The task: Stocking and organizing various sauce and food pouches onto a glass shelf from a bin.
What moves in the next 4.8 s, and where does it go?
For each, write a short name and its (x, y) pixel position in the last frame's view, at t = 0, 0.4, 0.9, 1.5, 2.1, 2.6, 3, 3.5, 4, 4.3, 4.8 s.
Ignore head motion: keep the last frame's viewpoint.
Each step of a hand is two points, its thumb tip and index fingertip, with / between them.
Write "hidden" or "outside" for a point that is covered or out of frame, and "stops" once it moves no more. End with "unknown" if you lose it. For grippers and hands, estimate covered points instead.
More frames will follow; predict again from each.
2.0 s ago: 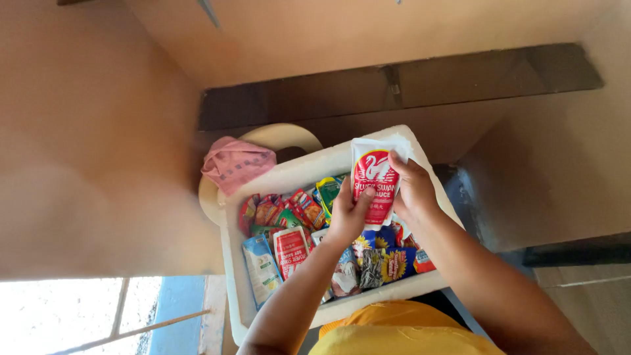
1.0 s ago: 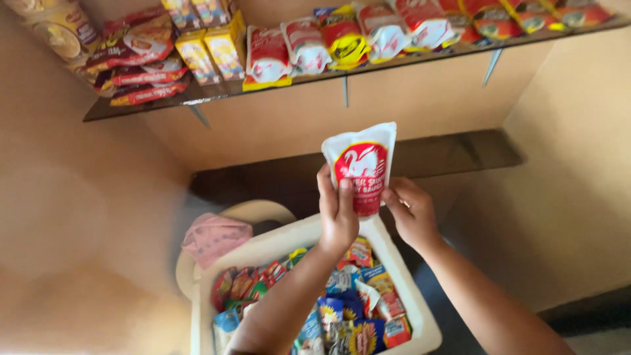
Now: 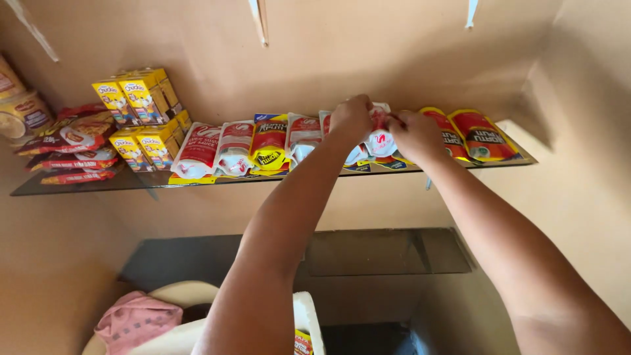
white and red Silver Swan soy sauce pouch: (380, 131) (380, 137) (381, 131) (383, 117) stops
white and red Silver Swan soy sauce pouch: outside outside outside outside outside (288, 353) (255, 334) (271, 308) (311, 278) (383, 228) (439, 116)
left hand: (367, 111)/(369, 105) (374, 120)/(371, 111) (373, 150)/(373, 128) (359, 180)/(360, 154) (304, 353)/(299, 338) (271, 350)/(272, 341) (245, 297)/(229, 301) (231, 290)/(238, 290) (279, 302)/(284, 301) (350, 255)/(346, 246) (415, 138)/(427, 99)
right hand: (387, 119)/(390, 124) (378, 159)/(383, 129) (398, 147)/(391, 132) (395, 166)/(384, 154) (292, 325)/(288, 308) outside/(286, 340) (261, 334)/(268, 319) (283, 305)/(278, 304) (332, 280)/(321, 272) (408, 230)/(401, 214) (447, 103)/(449, 95)

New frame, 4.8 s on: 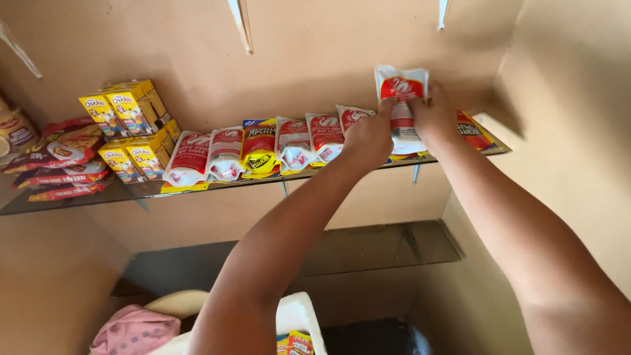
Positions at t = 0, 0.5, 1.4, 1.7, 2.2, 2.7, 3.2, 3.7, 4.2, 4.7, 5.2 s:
white and red Silver Swan soy sauce pouch: (403, 108) (398, 124) (392, 110) (393, 111) (395, 104) stops
white and red Silver Swan soy sauce pouch: outside outside outside outside outside outside outside outside outside outside (223, 327)
left hand: (383, 131)/(392, 93) (386, 126)/(384, 107) (400, 128)/(390, 112) (384, 131)/(378, 118) (388, 134)/(381, 113) (308, 231)/(308, 215) outside/(209, 350) outside outside/(168, 354) outside (207, 350)/(205, 342)
right hand: (411, 96)/(413, 88) (392, 111)/(406, 111) (402, 137)/(397, 112) (406, 129)/(394, 108) (394, 127)/(410, 87) (314, 232)/(313, 207) outside/(224, 351) outside outside/(206, 339) outside/(207, 351) (263, 311)/(234, 335)

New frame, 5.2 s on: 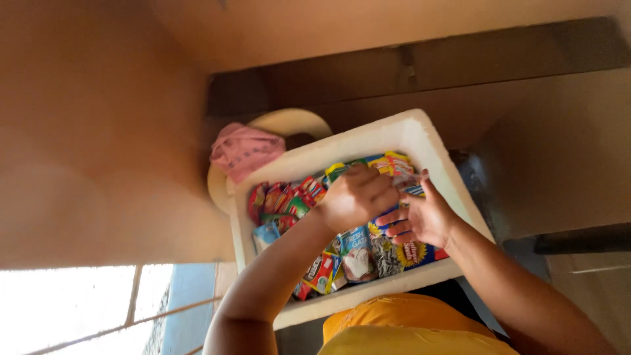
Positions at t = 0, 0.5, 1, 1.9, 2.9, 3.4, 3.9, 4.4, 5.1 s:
white and red Silver Swan soy sauce pouch: (404, 183) (470, 157) outside outside outside stops
red and yellow Datu Puti pouch: (321, 270) (321, 270) hidden hidden hidden hidden hidden hidden (369, 185)
left hand: (389, 204)/(389, 197) (479, 196)/(456, 174) outside outside outside (506, 63)/(511, 40) (355, 210)/(349, 201) (351, 231)/(336, 199) (348, 165)/(345, 158)
right hand: (427, 170)/(381, 191) (492, 134)/(479, 127) outside outside outside (523, 38)/(507, 27) (363, 192)/(357, 186) (367, 211)/(347, 193) (369, 185)/(364, 168)

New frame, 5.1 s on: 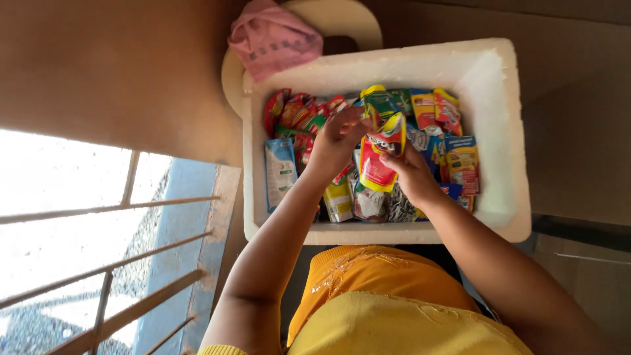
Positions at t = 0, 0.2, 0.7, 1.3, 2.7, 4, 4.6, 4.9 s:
red and yellow Datu Puti pouch: (382, 153) (395, 149) (430, 156) (589, 128) outside outside outside hidden
left hand: (366, 125)/(363, 114) (388, 118)/(387, 126) (430, 99)/(424, 112) (580, 154)/(577, 127) outside outside outside unknown
right hand: (383, 156)/(381, 132) (415, 140)/(393, 137) (440, 159)/(421, 151) (619, 140)/(601, 126) outside outside outside unknown

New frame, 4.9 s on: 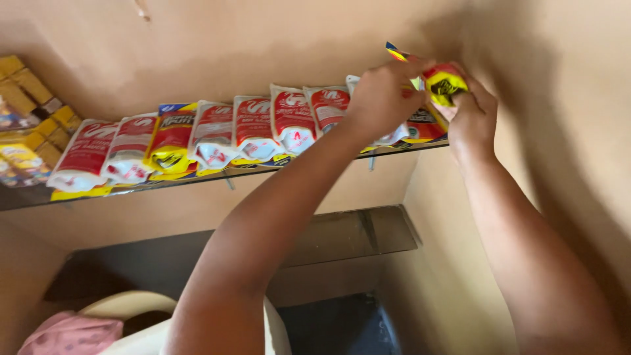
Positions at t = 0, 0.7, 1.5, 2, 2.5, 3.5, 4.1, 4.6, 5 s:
red and yellow Datu Puti pouch: (434, 81) (168, 89) outside (13, 134) outside hidden hidden hidden hidden
left hand: (430, 97)/(430, 67) (113, 70)/(91, 53) (3, 141)/outside (34, 185)/outside (21, 179)/(21, 172) (58, 301)/(55, 279) outside outside outside
right hand: (457, 95)/(448, 65) (237, 91)/(205, 60) (64, 115)/(77, 111) (92, 96)/(75, 83) (75, 120)/(74, 109) (41, 286)/(43, 270) outside outside outside

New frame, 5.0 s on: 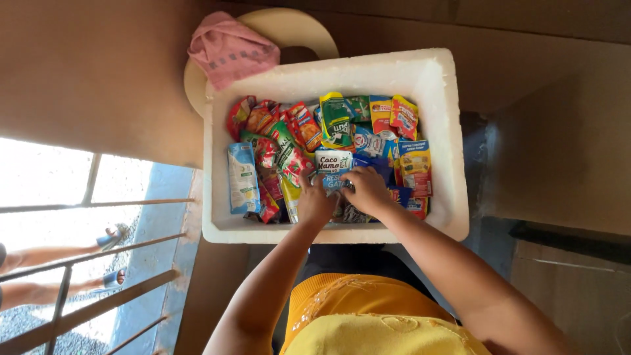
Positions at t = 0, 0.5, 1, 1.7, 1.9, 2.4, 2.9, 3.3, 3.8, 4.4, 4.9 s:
white and blue Coco Mama pouch: (333, 177) (328, 184) (344, 174) (371, 179) (371, 186) (372, 213) (373, 261) hidden hidden hidden hidden
green and yellow Datu Puti pouch: (335, 120) (335, 120) (335, 120) (359, 140) (362, 168) (353, 144) (488, 43) hidden hidden outside outside
left hand: (336, 197)/(321, 172) (330, 195)/(308, 172) (328, 151)/(332, 151) (339, 137)/(341, 133) (353, 140)/(353, 139) (331, 88)/(330, 86) (442, 121)/(438, 85) unknown
right hand: (342, 187)/(343, 176) (337, 197)/(342, 174) (359, 166)/(349, 159) (363, 174)/(403, 148) (358, 165)/(372, 142) (362, 166)/(360, 143) (481, 92)/(484, 85) unknown

